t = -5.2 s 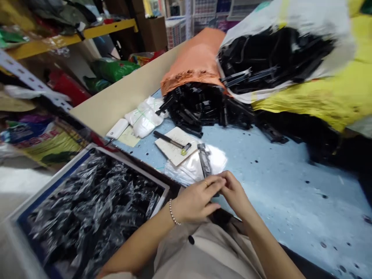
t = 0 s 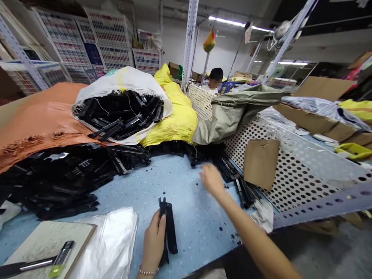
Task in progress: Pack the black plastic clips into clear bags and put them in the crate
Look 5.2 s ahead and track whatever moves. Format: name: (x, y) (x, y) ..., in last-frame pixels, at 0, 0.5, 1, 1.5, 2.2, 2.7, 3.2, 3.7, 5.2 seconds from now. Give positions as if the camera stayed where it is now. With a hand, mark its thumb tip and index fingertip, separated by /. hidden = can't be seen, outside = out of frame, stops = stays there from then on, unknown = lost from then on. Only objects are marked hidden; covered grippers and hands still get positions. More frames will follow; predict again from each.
black plastic clip set: (168, 229) (173, 252) stops
black plastic clip set: hidden (209, 181) (149, 245) (142, 232) hidden hidden (178, 246) stops
black plastic clip set: hidden hidden hidden hidden (165, 221) (136, 229) (152, 242) hidden (168, 252)
black plastic clip set: hidden hidden (240, 199) (240, 199) (240, 199) (240, 199) (237, 187) (167, 223) (149, 252)
left hand: (164, 216)/(165, 210) (165, 226)/(163, 212) (161, 214)/(160, 202) (147, 211)/(151, 210) (173, 214)/(159, 195) (145, 207)/(144, 199) (149, 229)/(142, 218) (176, 219)/(167, 200) (154, 227)/(154, 212)
right hand: (203, 176)/(203, 174) (212, 185)/(212, 184) (167, 204)/(166, 200) (164, 228)/(167, 235) (180, 210)/(177, 210) (153, 243)/(157, 239) (246, 193)/(245, 188) (181, 210)/(180, 212) (189, 163)/(193, 162)

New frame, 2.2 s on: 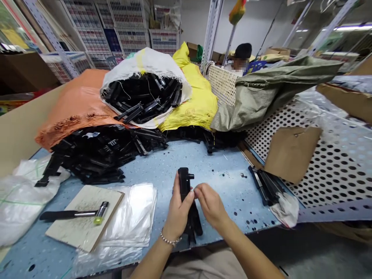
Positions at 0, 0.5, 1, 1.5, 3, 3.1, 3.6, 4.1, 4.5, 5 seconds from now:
black plastic clip set: (186, 194) (160, 197) (171, 212) hidden (189, 218) stops
black plastic clip set: (263, 186) (263, 186) (259, 177) (187, 196) (174, 213) stops
black plastic clip set: hidden hidden hidden (210, 144) (206, 141) (205, 149) (177, 203) (156, 208) (172, 221) (164, 268)
left hand: (191, 192)/(177, 175) (165, 183)/(163, 177) (167, 202)/(161, 193) (194, 196)/(184, 180) (172, 201)/(172, 189) (170, 201)/(169, 190) (182, 192)/(184, 194) (155, 189)/(160, 188) (175, 201)/(177, 208) (178, 228)/(184, 266)
right hand: (197, 189)/(194, 190) (172, 213)/(175, 211) (268, 183)/(266, 178) (198, 189)/(197, 191) (205, 149)/(210, 149) (203, 152)/(208, 155) (184, 189)/(186, 187) (168, 230)/(173, 235) (214, 199)/(211, 188) (191, 253)/(174, 227)

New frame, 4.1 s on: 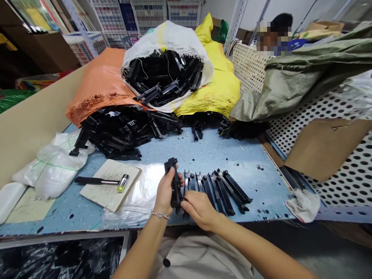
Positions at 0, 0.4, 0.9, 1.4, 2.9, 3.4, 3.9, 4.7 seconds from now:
black plastic clip set: (192, 186) (192, 186) (192, 186) (192, 186) (192, 186) (196, 181) (197, 184) (151, 178)
black plastic clip set: (174, 184) (186, 198) (180, 234) (188, 198) (153, 188) hidden hidden hidden
left hand: (173, 168)/(176, 169) (189, 182)/(190, 189) (191, 206)/(197, 237) (169, 189)/(168, 192) (159, 218)/(168, 193) unknown
right hand: (184, 205)/(187, 211) (227, 186)/(225, 176) (204, 227)/(189, 203) (199, 211)/(197, 194) (161, 200)/(161, 201) (195, 187)/(193, 182) (205, 189)/(201, 177) (160, 182)/(160, 181)

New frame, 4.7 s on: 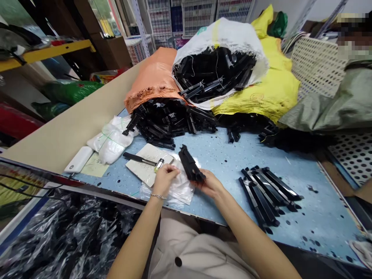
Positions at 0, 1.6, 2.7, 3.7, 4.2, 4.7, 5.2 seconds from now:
black plastic clip set: (256, 203) (256, 203) (245, 194) (195, 163) (201, 168) (182, 183) (80, 241)
black plastic clip set: (191, 165) (98, 235) hidden hidden hidden hidden hidden
clear plastic bag: (180, 180) (99, 234) hidden hidden hidden hidden hidden
clear plastic bag: hidden hidden (186, 175) (180, 177) (181, 178) (184, 181) (86, 239)
left hand: (178, 171)/(176, 173) (109, 221)/(106, 224) (194, 177)/(190, 177) (183, 172)/(176, 174) (170, 172)/(176, 170) (193, 209)/(200, 186) (106, 238)/(108, 235)
right hand: (193, 172)/(193, 172) (201, 209)/(198, 209) (253, 202)/(251, 192) (195, 171)/(193, 169) (200, 177)/(197, 178) (191, 190)/(191, 181) (187, 210)/(183, 207)

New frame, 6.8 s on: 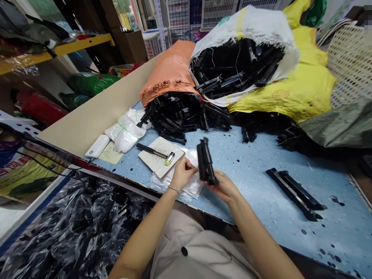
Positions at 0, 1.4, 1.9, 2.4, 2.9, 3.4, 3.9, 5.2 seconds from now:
black plastic clip set: (295, 193) (295, 193) (295, 193) (278, 188) (199, 163) (199, 163) (193, 161) (88, 239)
clear plastic bag: hidden hidden hidden (195, 171) (189, 174) (190, 173) (187, 172) (96, 235)
left hand: (197, 169)/(188, 168) (126, 237)/(132, 230) (146, 205)/(146, 204) (200, 173)/(197, 175) (198, 172)/(188, 172) (188, 170)/(191, 164) (180, 166)/(184, 158) (95, 248)/(96, 244)
right hand: (208, 170)/(205, 171) (207, 201)/(201, 198) unknown

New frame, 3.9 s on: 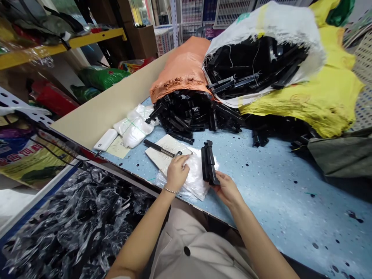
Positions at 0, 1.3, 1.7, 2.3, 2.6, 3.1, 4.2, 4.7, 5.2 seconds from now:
black plastic clip set: (209, 164) (94, 230) hidden hidden hidden hidden hidden hidden hidden
black plastic clip set: hidden hidden hidden (188, 133) (197, 133) (231, 168) (241, 191) (251, 186) (237, 172)
clear plastic bag: (194, 172) (100, 226) hidden hidden hidden hidden hidden hidden hidden
left hand: (187, 166)/(192, 158) (99, 239)/(100, 235) (131, 220)/(131, 219) (191, 137)/(198, 135) (201, 139)/(205, 135) (245, 165)/(238, 164) (247, 180)/(246, 189) (261, 196)/(238, 172) (248, 177)/(230, 161)

